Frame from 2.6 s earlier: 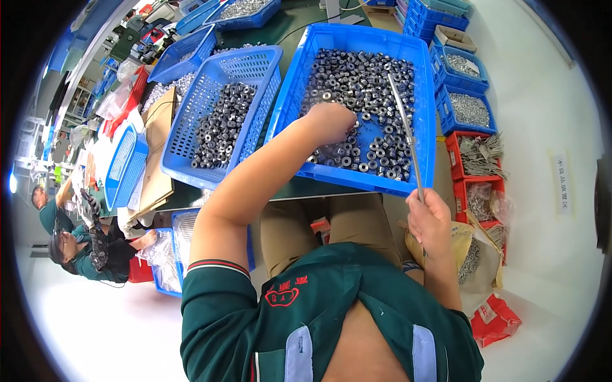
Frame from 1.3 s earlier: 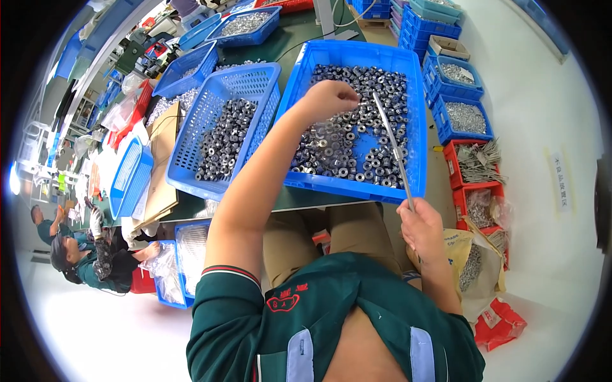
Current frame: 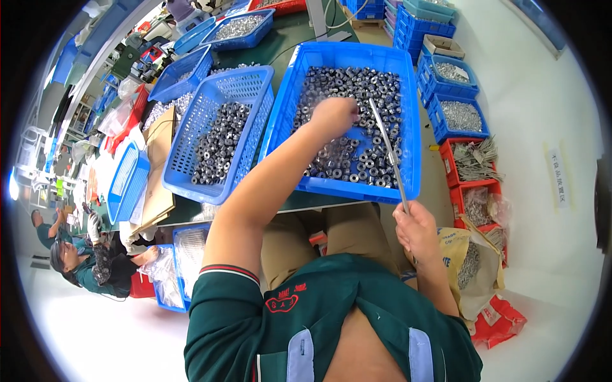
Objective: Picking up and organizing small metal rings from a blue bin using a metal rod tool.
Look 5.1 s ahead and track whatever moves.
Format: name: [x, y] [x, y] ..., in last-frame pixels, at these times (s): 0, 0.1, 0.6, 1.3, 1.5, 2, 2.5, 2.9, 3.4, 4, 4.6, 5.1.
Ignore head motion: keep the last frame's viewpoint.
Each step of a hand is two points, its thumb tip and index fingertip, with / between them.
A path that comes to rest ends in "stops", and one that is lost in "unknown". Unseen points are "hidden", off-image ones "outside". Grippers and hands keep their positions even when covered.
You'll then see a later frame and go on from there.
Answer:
small metal ring: hidden [359, 103] [354, 103] [376, 141] hidden hidden hidden hidden hidden hidden hidden hidden
left hand: [351, 117]/[352, 111] [358, 100]/[359, 103] [359, 96]/[364, 101] [376, 131]/[383, 112] [361, 115]/[363, 110] [342, 145]/[343, 138] [353, 110]/[359, 106] [357, 99]/[364, 96] [360, 101]/[363, 99] [362, 120]/[365, 115] [357, 142]/[359, 138] [358, 95]/[359, 100]

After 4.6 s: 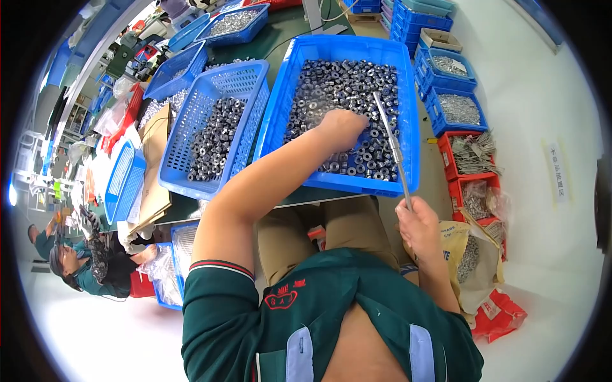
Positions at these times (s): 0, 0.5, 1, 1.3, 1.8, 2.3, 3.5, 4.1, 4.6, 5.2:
long metal rod: [396, 151] [389, 153] [381, 158] [380, 156] [394, 147] [394, 150] [379, 157] [381, 148] [393, 152] [392, 154]
small metal ring: hidden hidden hidden hidden hidden hidden [351, 100] [375, 134] hidden hidden
left hand: [354, 135]/[356, 131] [354, 87]/[355, 92] [355, 91]/[360, 100] [353, 84]/[363, 97] [362, 132]/[361, 127] [353, 127]/[353, 119] [351, 91]/[357, 96] [373, 126]/[385, 118] [341, 129]/[345, 124] [328, 129]/[330, 128]
right hand: [400, 207]/[400, 210] [397, 209]/[398, 214] [395, 215]/[395, 218] [390, 217]/[389, 221] [396, 207]/[395, 210] [398, 207]/[397, 209] [391, 215]/[392, 219] [388, 205]/[388, 210] [398, 208]/[397, 212] [396, 209]/[395, 211]

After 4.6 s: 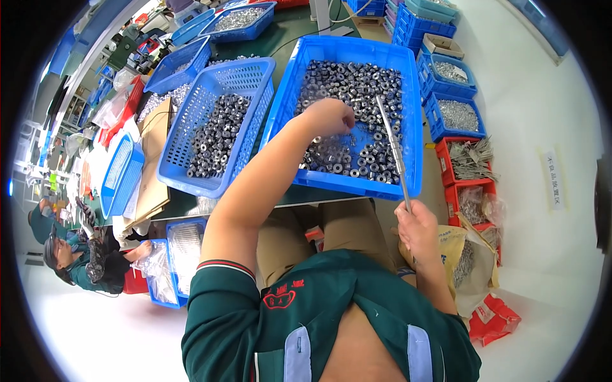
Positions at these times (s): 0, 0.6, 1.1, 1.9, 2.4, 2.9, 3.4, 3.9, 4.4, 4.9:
long metal rod: [397, 155] [396, 157] [396, 155] [386, 158] [385, 153] [392, 153] [391, 153] [385, 154] [381, 159] [393, 154]
small metal ring: hidden hidden hidden [362, 101] [378, 135] hidden hidden hidden hidden hidden
small metal ring: hidden hidden hidden hidden hidden hidden hidden [356, 96] [368, 127] hidden
left hand: [345, 130]/[349, 125] [331, 129]/[334, 128] [339, 136]/[342, 136] [355, 95]/[357, 92] [378, 129]/[384, 120] [319, 146]/[323, 137] [328, 130]/[329, 129] [352, 91]/[360, 93] [366, 114]/[367, 118] [330, 134]/[333, 126]

